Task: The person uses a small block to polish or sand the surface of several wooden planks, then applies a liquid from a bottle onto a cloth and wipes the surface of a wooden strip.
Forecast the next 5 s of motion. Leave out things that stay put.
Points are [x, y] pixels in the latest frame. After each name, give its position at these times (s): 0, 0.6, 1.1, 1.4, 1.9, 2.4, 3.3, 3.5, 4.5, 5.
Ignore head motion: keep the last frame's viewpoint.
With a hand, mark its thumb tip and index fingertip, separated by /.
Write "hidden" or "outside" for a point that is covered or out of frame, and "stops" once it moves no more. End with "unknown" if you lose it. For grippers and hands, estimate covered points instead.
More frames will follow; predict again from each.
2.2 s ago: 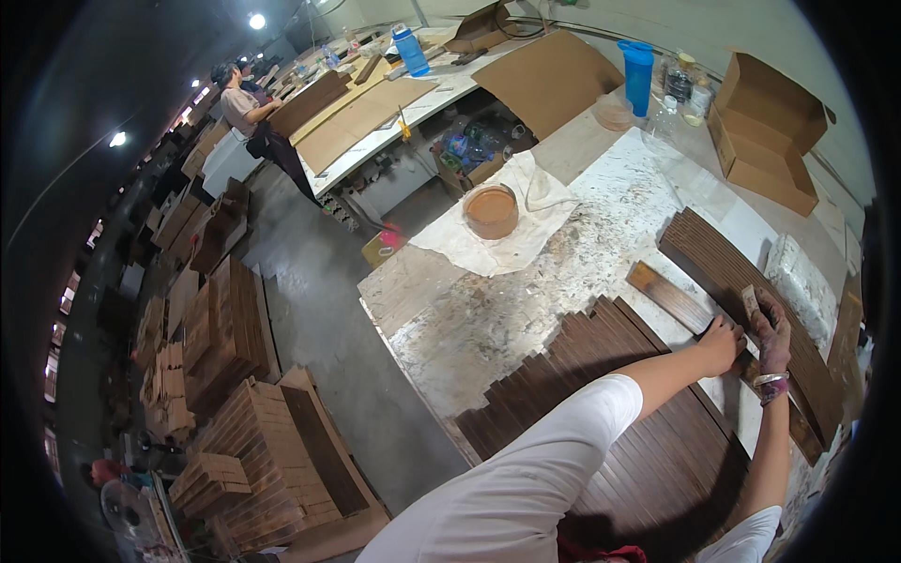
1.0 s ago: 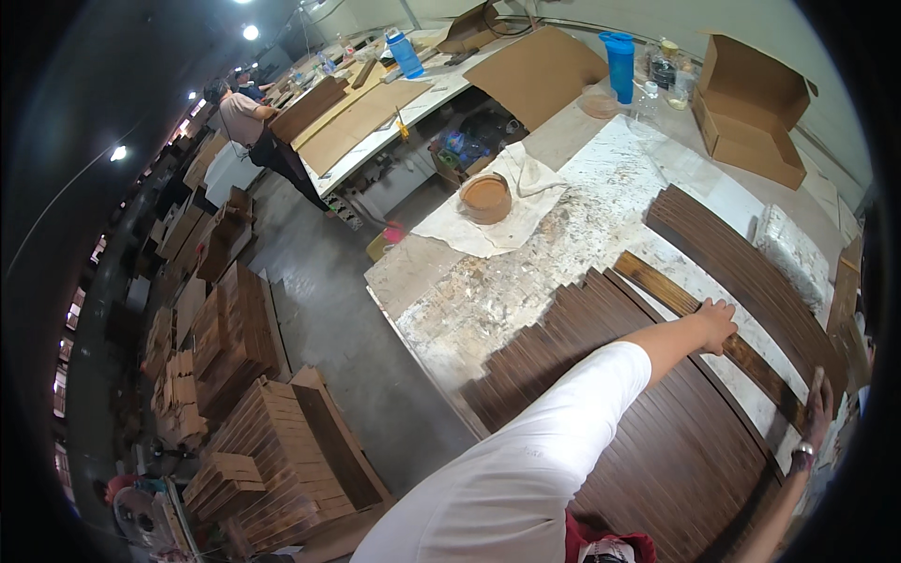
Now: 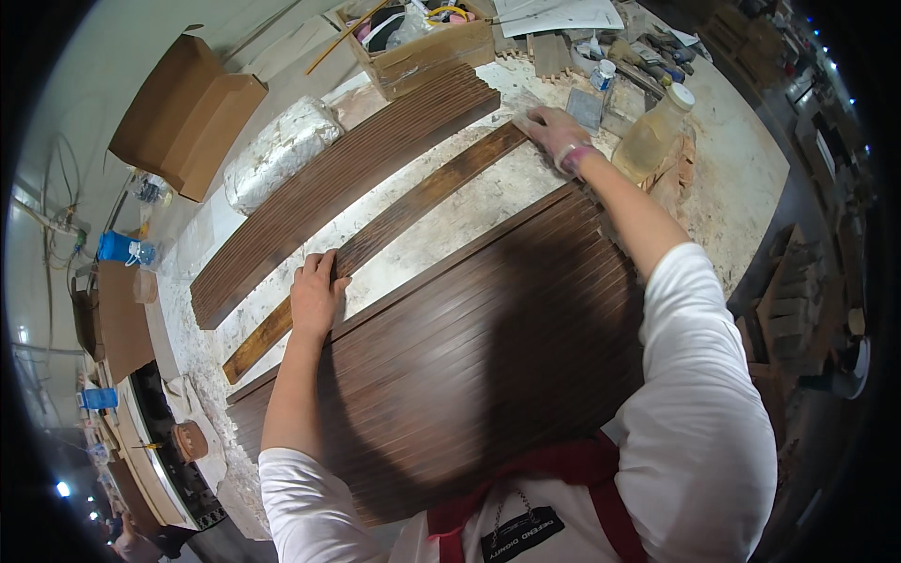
small sanding block: [524, 115] [584, 137] [587, 119] [588, 126] [590, 144] [523, 129] [477, 142] [457, 142] [464, 149] [462, 151]
long brown wooden strip: [360, 248] [361, 274] [367, 283] [367, 283] hidden hidden hidden hidden hidden hidden
long brown wooden strip: hidden hidden hidden [326, 217] [358, 254] [370, 249] [316, 284] [323, 266] [323, 272] [324, 273]
left hand: [345, 283]/[331, 252] [357, 279]/[360, 269] [362, 184]/[323, 151] [370, 233]/[343, 203] [386, 258]/[370, 244] [367, 272]/[349, 244] [316, 309]/[290, 290] [318, 296]/[298, 282] stops
right hand: [521, 122]/[532, 116] [588, 138]/[574, 132] [607, 124]/[598, 123] [612, 129]/[604, 127] [600, 145]/[588, 137] [515, 126]/[529, 120] [485, 147]/[476, 122] [465, 151]/[461, 134] stops

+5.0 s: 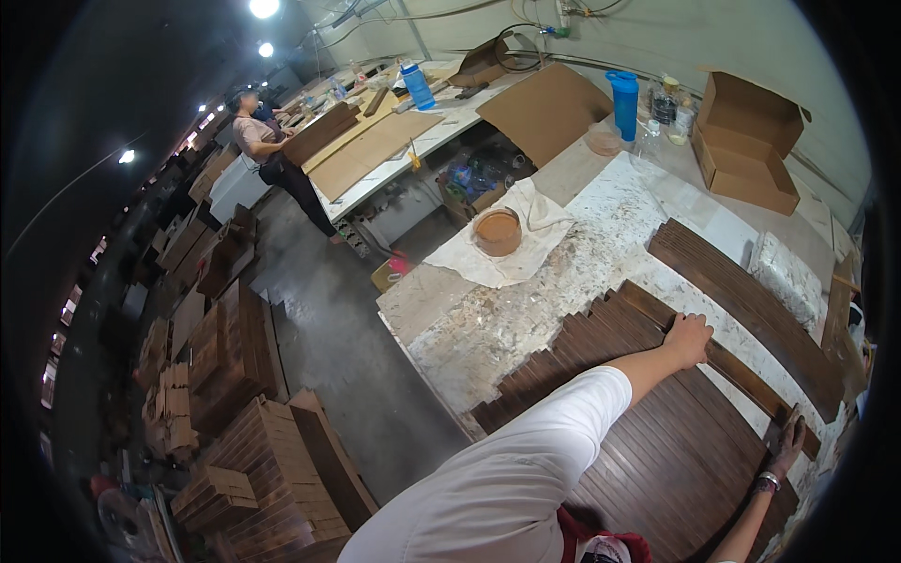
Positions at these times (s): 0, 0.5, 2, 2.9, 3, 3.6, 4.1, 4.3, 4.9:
small sanding block: [793, 419] [795, 418] [644, 253] [632, 271] [639, 257] [805, 493] [816, 476] [821, 445] [802, 490]
long brown wooden strip: [722, 360] [725, 361] [702, 338] [733, 367] [732, 370] [744, 383] [742, 374] [745, 379] [737, 409]
left hand: [701, 361]/[703, 337] [702, 361]/[703, 337] [732, 351]/[734, 341] [725, 363]/[732, 351] [728, 345]/[739, 341] [736, 373]/[733, 367] [729, 380]/[746, 360] [731, 382]/[747, 359] [731, 389]/[725, 383]
right hand: [793, 425]/[800, 416] [794, 426]/[801, 417] [655, 263]/[646, 253] [637, 276]/[635, 272] [639, 264]/[643, 260] [801, 502]/[810, 487] unknown

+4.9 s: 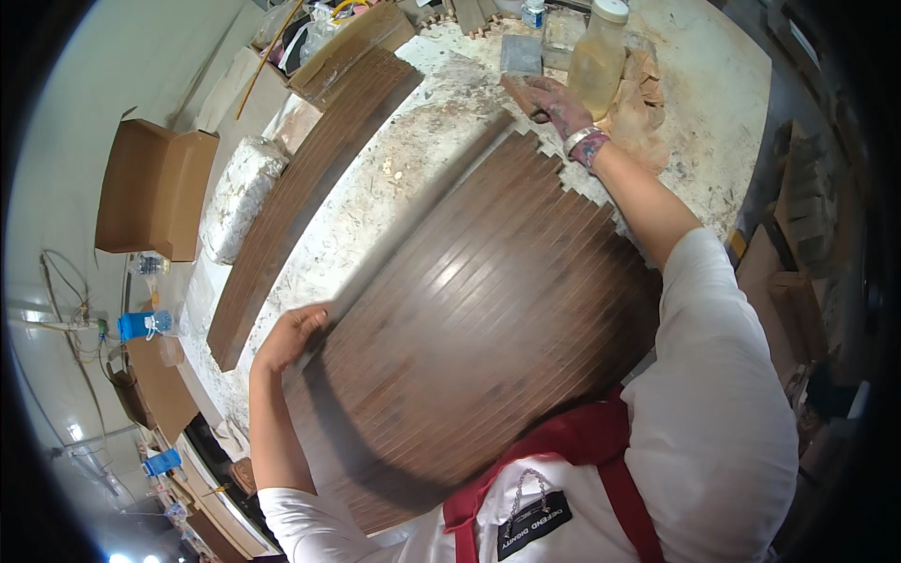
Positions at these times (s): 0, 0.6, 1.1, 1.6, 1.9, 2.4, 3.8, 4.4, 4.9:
small sanding block: [520, 96] [509, 104] [480, 81] [487, 82] [470, 71] [487, 91] [229, 359] [236, 354] [230, 324]
long brown wooden strip: hidden [306, 219] [307, 218] [326, 219] [335, 220] [336, 222] [322, 263] [342, 247] [323, 242]
long brown wooden strip: hidden [318, 228] [322, 229] [333, 224] [336, 227] [337, 231] [307, 306] [313, 294] [318, 283]
left hand: [327, 313]/[331, 305] [314, 254]/[285, 229] [305, 243]/[289, 226] [317, 251]/[302, 242] [335, 246]/[309, 224] [342, 243]/[315, 222] [301, 277]/[283, 261] [317, 266]/[305, 248] [300, 263]/[295, 251]
right hand: [530, 86]/[524, 79] [516, 98]/[512, 91] [480, 74]/[481, 73] [495, 75]/[495, 69] [469, 63]/[471, 61] [478, 90]/[488, 80] [226, 363]/[227, 354] [238, 351]/[229, 350] [232, 327]/[222, 314]

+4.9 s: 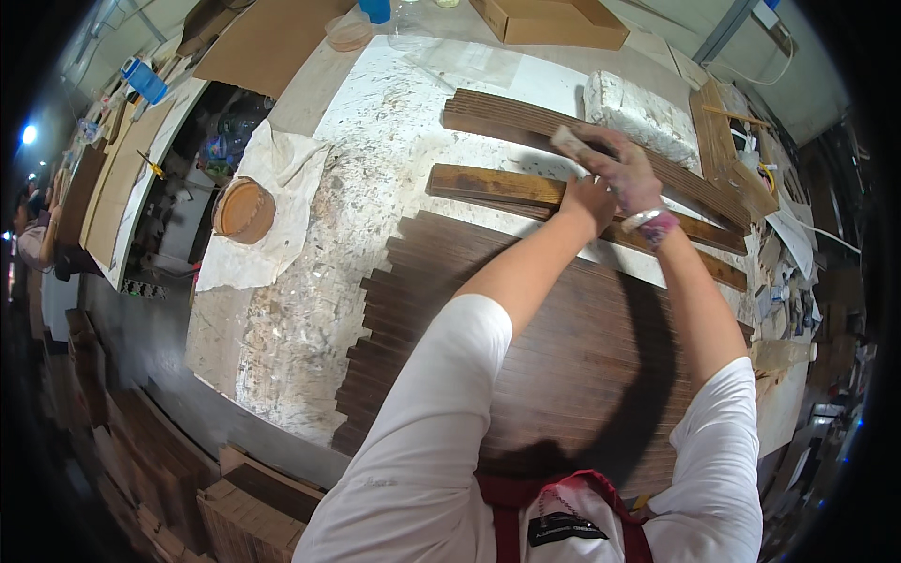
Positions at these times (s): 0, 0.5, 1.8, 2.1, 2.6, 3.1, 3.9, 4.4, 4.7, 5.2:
small sanding block: [573, 146] [440, 148] [747, 262] [763, 307] [752, 275] [737, 302] [743, 310] [541, 155] [431, 154] [676, 203]
long brown wooden strip: [598, 201] [602, 206] [616, 214] [621, 208] [613, 266] [613, 266] [613, 266] hidden hidden hidden
long brown wooden strip: [598, 225] [593, 227] [646, 246] [643, 241] [642, 238] [623, 236] [630, 232] [602, 222] [594, 221] [594, 199]
left hand: [618, 204]/[615, 189] [618, 223]/[620, 188] [632, 239]/[636, 208] [638, 232]/[643, 207] [631, 236]/[636, 210] [618, 226]/[617, 202] [616, 248]/[629, 214] [567, 216]/[569, 183] [592, 215]/[590, 192] [576, 193]/[574, 174]
right hand: [579, 153]/[576, 131] [445, 148]/[433, 149] [747, 260]/[746, 259] [765, 307]/[765, 300] [756, 277]/[756, 273] [738, 312]/[741, 298] [746, 317]/[747, 299] [550, 160]/[538, 141] [440, 153]/[432, 151] [676, 211]/[677, 187]

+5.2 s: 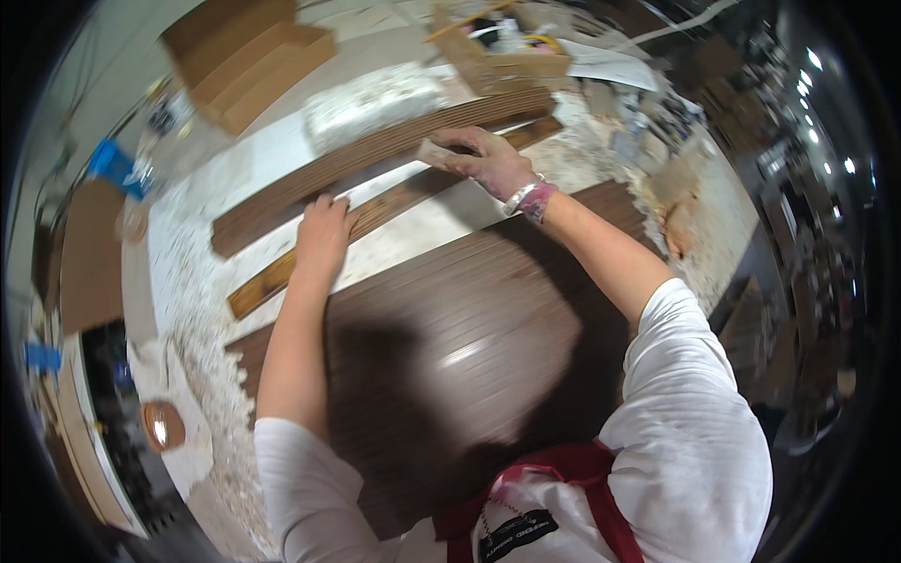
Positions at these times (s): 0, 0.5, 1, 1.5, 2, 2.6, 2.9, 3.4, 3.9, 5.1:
small sanding block: [439, 156] [574, 128] [584, 137] [227, 284] [236, 248] [466, 135] [469, 143] [520, 147] [568, 136] [225, 257]
long brown wooden strip: [380, 210] [413, 205] [400, 208] [408, 215] [407, 213] hidden hidden hidden hidden hidden
long brown wooden strip: hidden hidden hidden hidden hidden hidden [358, 163] [410, 189] [421, 208] [391, 227]
left hand: [356, 221]/[346, 206] [379, 245]/[369, 212] [379, 236]/[372, 208] [417, 223]/[409, 202] [404, 231]/[397, 211] [366, 184]/[365, 170] [348, 187]/[350, 149] [402, 209]/[396, 179] [399, 235]/[395, 202] [365, 225]/[358, 203]
right hand: [443, 164]/[432, 141] [571, 124]/[577, 123] [582, 135]/[580, 126] [243, 277]/[224, 273] [249, 264]/[247, 256] [465, 147]/[470, 138] [466, 148]/[471, 147] [529, 141]/[527, 142] [568, 132]/[570, 131] [228, 257]/[221, 258]

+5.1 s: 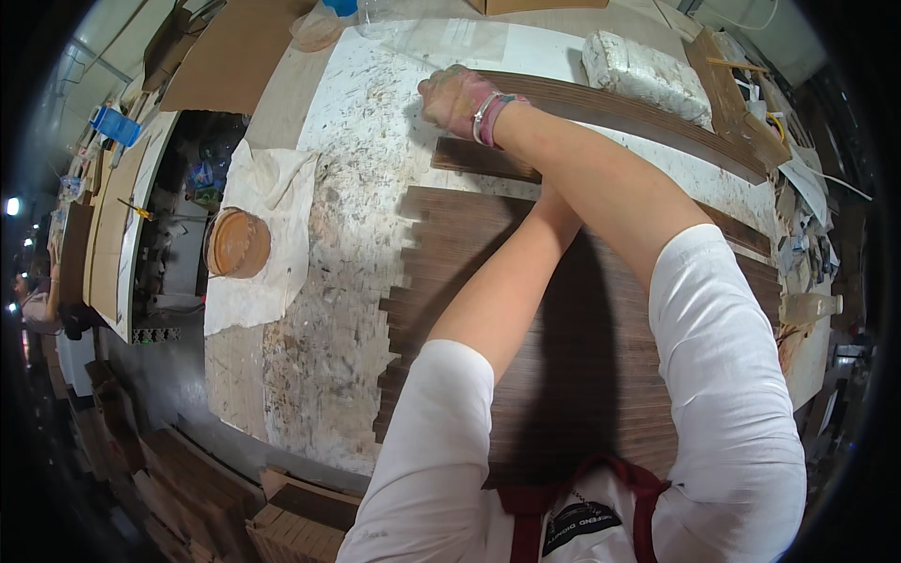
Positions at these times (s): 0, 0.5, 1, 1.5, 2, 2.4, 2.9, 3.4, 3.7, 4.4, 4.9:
small sanding block: [429, 113] [423, 125] [545, 113] [773, 229] [759, 244] [776, 257] [769, 241] [777, 242] [768, 200] [762, 198] [765, 209]
long brown wooden strip: [612, 190] [592, 168] [613, 179] [635, 182] [642, 182] [651, 214] [653, 212] [666, 219] [682, 231] hidden hidden
long brown wooden strip: hidden hidden hidden hidden hidden hidden [689, 157] [689, 157] [689, 157] [662, 179] [650, 181]
left hand: [604, 174]/[605, 151] [589, 159]/[587, 140] [583, 164]/[575, 154] [635, 199]/[642, 168] [631, 199]/[638, 170] [656, 161]/[650, 128] [645, 211]/[642, 189] [670, 225]/[652, 198] [683, 244]/[675, 214] [644, 190]/[647, 159] [640, 201]/[652, 163]
right hand: [435, 115]/[422, 112] [437, 127]/[422, 109] [561, 121]/[544, 105] [774, 225]/[775, 225] [762, 242]/[762, 234] [779, 259]/[779, 251] [775, 240]/[772, 231] [785, 247]/[780, 238] [765, 220]/[768, 202] [762, 191]/[757, 192] [767, 212]/[767, 201]

